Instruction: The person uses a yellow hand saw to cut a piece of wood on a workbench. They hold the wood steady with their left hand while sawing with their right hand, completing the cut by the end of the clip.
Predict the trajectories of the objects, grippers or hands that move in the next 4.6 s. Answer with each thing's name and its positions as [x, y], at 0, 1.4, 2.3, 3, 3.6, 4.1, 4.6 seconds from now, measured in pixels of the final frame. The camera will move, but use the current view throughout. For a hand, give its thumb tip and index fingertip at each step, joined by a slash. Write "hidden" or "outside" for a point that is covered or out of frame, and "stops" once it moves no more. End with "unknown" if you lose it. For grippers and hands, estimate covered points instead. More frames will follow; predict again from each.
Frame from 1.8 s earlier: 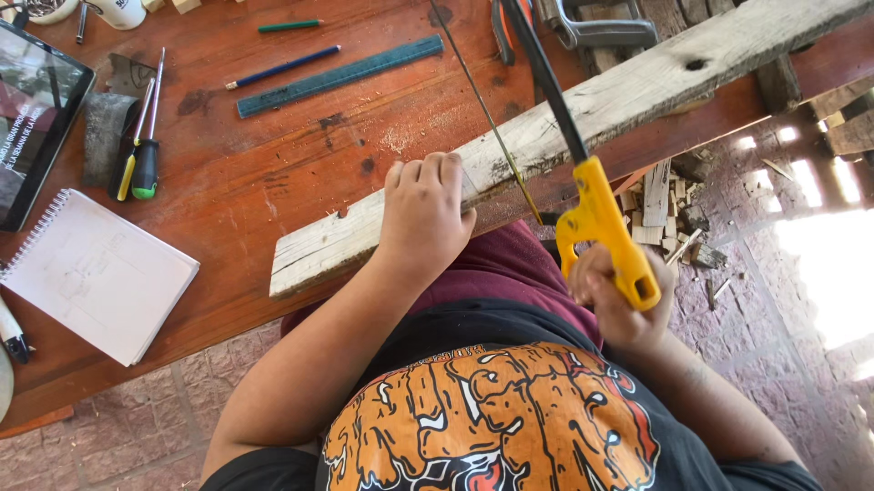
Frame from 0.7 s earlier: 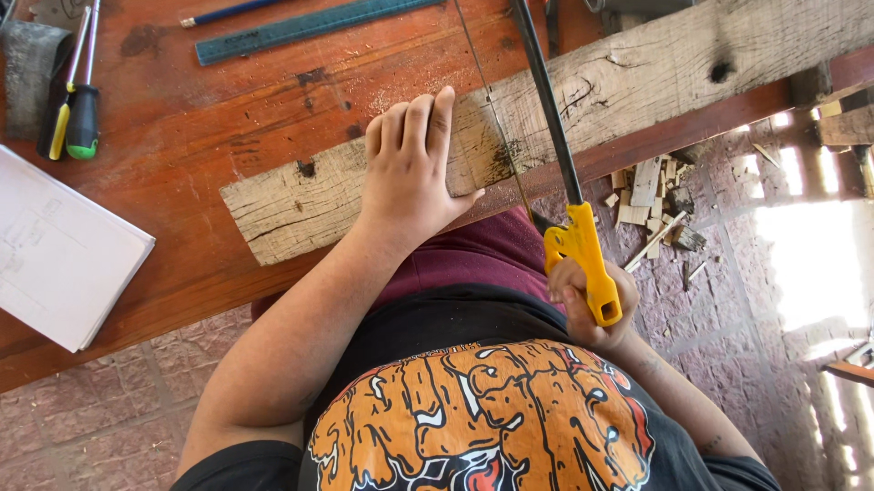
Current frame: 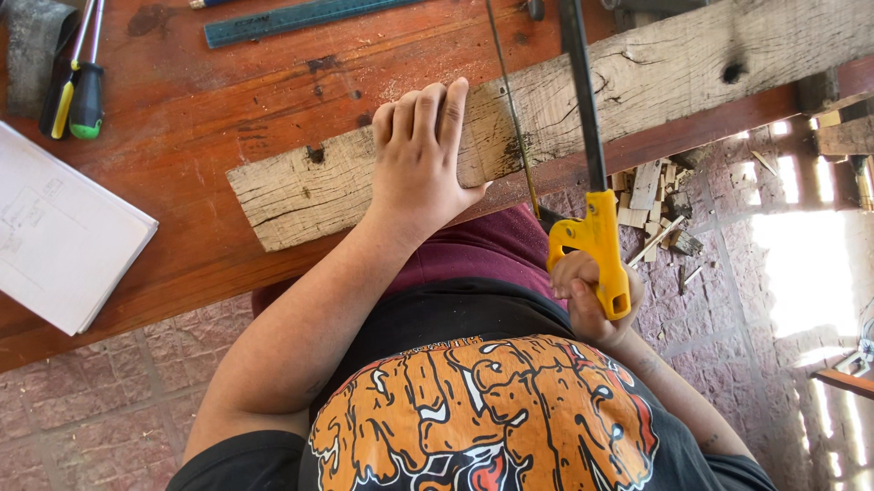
yellow-handled hacksaw: [601, 205] [597, 85] [603, 209] [589, 221] [592, 208] [598, 193] [595, 201]
long weathered wooden plank: [560, 109] [548, 106] [544, 114] [536, 114] [549, 113] [550, 112] [555, 109]
right hand: [574, 279]/[576, 289] [576, 175]/[580, 190] [578, 287]/[577, 304] [567, 282]/[569, 296] [568, 270]/[561, 289] [571, 264]/[565, 281] [570, 272]/[566, 288]

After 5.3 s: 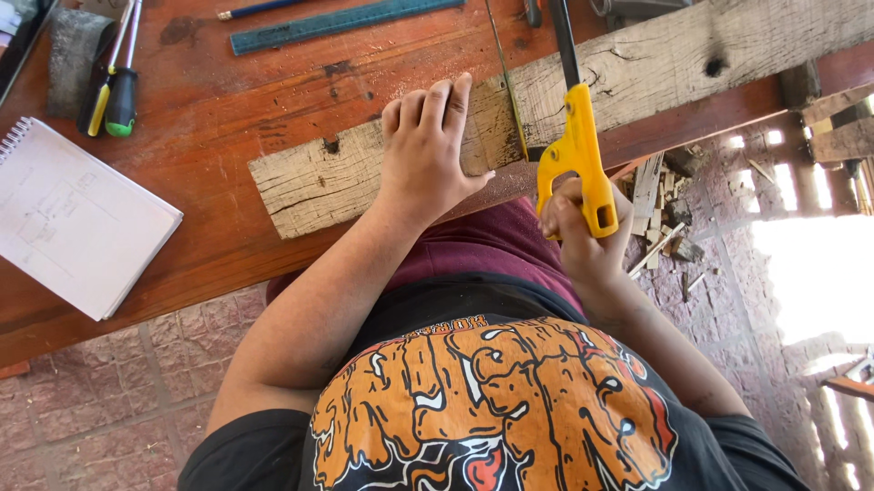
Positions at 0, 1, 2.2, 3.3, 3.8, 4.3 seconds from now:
yellow-handled hacksaw: [580, 112] [586, 77] [605, 138] [593, 146] [593, 165] [569, 78]
long weathered wooden plank: [549, 104] [550, 94] [557, 87] [546, 95] [543, 94] [538, 89]
left hand: [495, 176]/[464, 76] [480, 178]/[456, 72] [482, 171]/[456, 63] stops
right hand: [564, 203]/[560, 220] [577, 184]/[574, 197] [589, 249]/[588, 256] [581, 246]/[581, 262] [582, 255]/[575, 273] [561, 162]/[559, 168]

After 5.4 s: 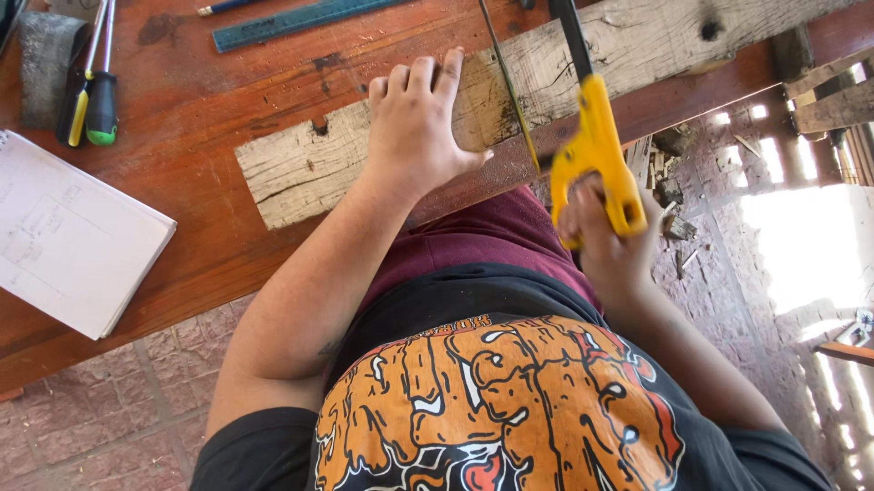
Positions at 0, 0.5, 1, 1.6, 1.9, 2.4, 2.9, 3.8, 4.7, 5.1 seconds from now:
yellow-handled hacksaw: [597, 109] [608, 144] [595, 134] [604, 148] [582, 67] [591, 82] [599, 118] [588, 59] [614, 142] [649, 126]
long weathered wooden plank: [544, 79] [542, 80] [541, 76] [538, 76] [539, 74] [538, 81] [541, 79] [536, 70] [548, 70] [567, 46]
left hand: [491, 161]/[453, 55] [488, 156]/[452, 51] [490, 157]/[451, 51] [487, 157]/[449, 52] [492, 151]/[450, 45] [487, 158]/[452, 51] [487, 159]/[450, 53] [487, 152]/[450, 45] [421, 160]/[432, 87] [432, 123]/[416, 87]
right hand: [582, 192]/[582, 203] [594, 229]/[594, 239] [583, 219]/[587, 234] [589, 237]/[588, 247] [572, 154]/[574, 171] [576, 172]/[575, 185] [579, 206]/[584, 217] [585, 138]/[582, 148] [589, 246]/[586, 245] [613, 238]/[612, 244]

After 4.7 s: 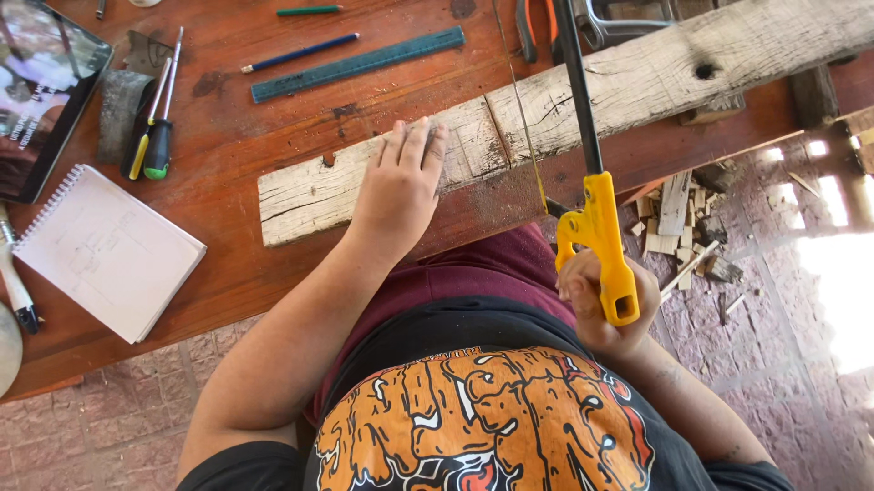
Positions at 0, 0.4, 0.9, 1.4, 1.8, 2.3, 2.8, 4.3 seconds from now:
yellow-handled hacksaw: [599, 188] [629, 176] [567, 183] [565, 170] [584, 184] [585, 186] [582, 189] [532, 127]
long weathered wooden plank: [549, 115] [561, 95] [552, 90] [550, 90] [532, 104] [528, 104] [526, 102] [545, 94]
left hand: [428, 194]/[438, 130] [431, 164]/[420, 131] [479, 190]/[429, 104] [476, 184]/[434, 95] [482, 182]/[439, 94] [492, 176]/[441, 85] [508, 170]/[460, 82] [502, 169]/[455, 86]
right hand: [573, 289]/[571, 287] [593, 282]/[593, 289] [564, 281]/[567, 286] [568, 258]/[571, 269] [581, 272]/[583, 282] [594, 275]/[595, 287] [574, 291]/[582, 306] [545, 216]/[547, 229]

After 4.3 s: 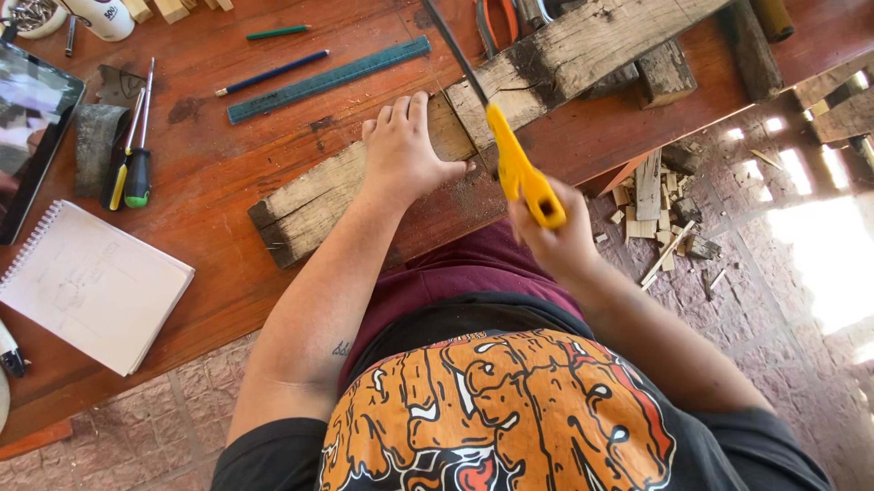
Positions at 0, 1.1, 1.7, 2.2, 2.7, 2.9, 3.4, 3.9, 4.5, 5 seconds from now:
yellow-handled hacksaw: [498, 123] [540, 178] [512, 132] [517, 127] [514, 122] [548, 192] [548, 194] [532, 182] [507, 124] [529, 161]
long weathered wooden plank: [508, 93] [483, 107] [482, 110] [476, 113] [479, 112] [473, 114] [477, 110] [466, 107] [462, 105] [477, 102]
right hand: [521, 207]/[524, 218] [543, 253]/[544, 268] [526, 208]/[531, 221] [526, 209]/[521, 222] [528, 201]/[527, 219] [543, 260]/[554, 276] [545, 260]/[557, 277] [538, 252]/[546, 268] [513, 213]/[518, 219] [523, 243]/[536, 256]

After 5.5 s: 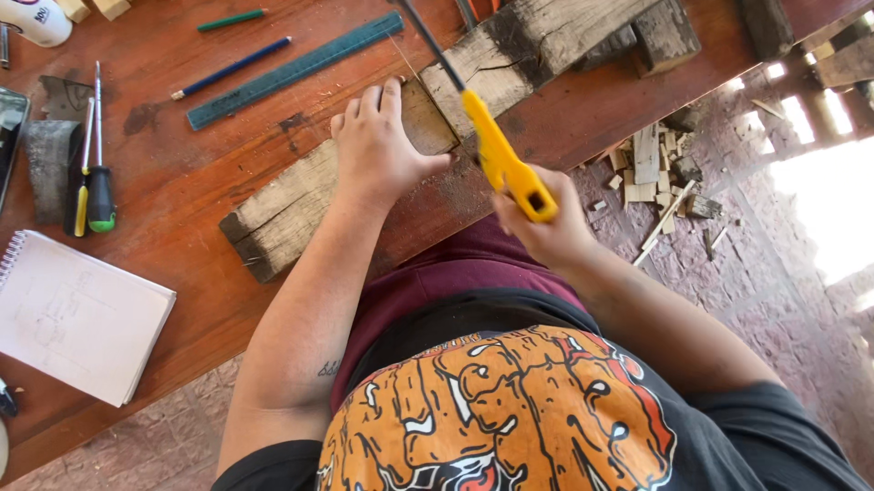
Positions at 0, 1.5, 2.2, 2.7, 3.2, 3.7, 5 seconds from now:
yellow-handled hacksaw: [478, 113] [632, 174] [619, 182] [584, 177] [545, 150] [531, 149] [463, 83]
long weathered wooden plank: [453, 90] [462, 58] [481, 65] [478, 67] [486, 73] [494, 69] [495, 69]
left hand: [459, 160]/[394, 78] [420, 87]/[372, 77] [421, 106]/[380, 102] [404, 81]/[371, 97] [442, 148]/[397, 91] [441, 173]/[395, 84] [443, 169]/[420, 78]
right hand: [494, 204]/[509, 212] [654, 299]/[661, 284] [628, 292]/[642, 283] [601, 291]/[618, 282] [567, 269]/[571, 256] [557, 266]/[562, 255] [482, 175]/[488, 188]

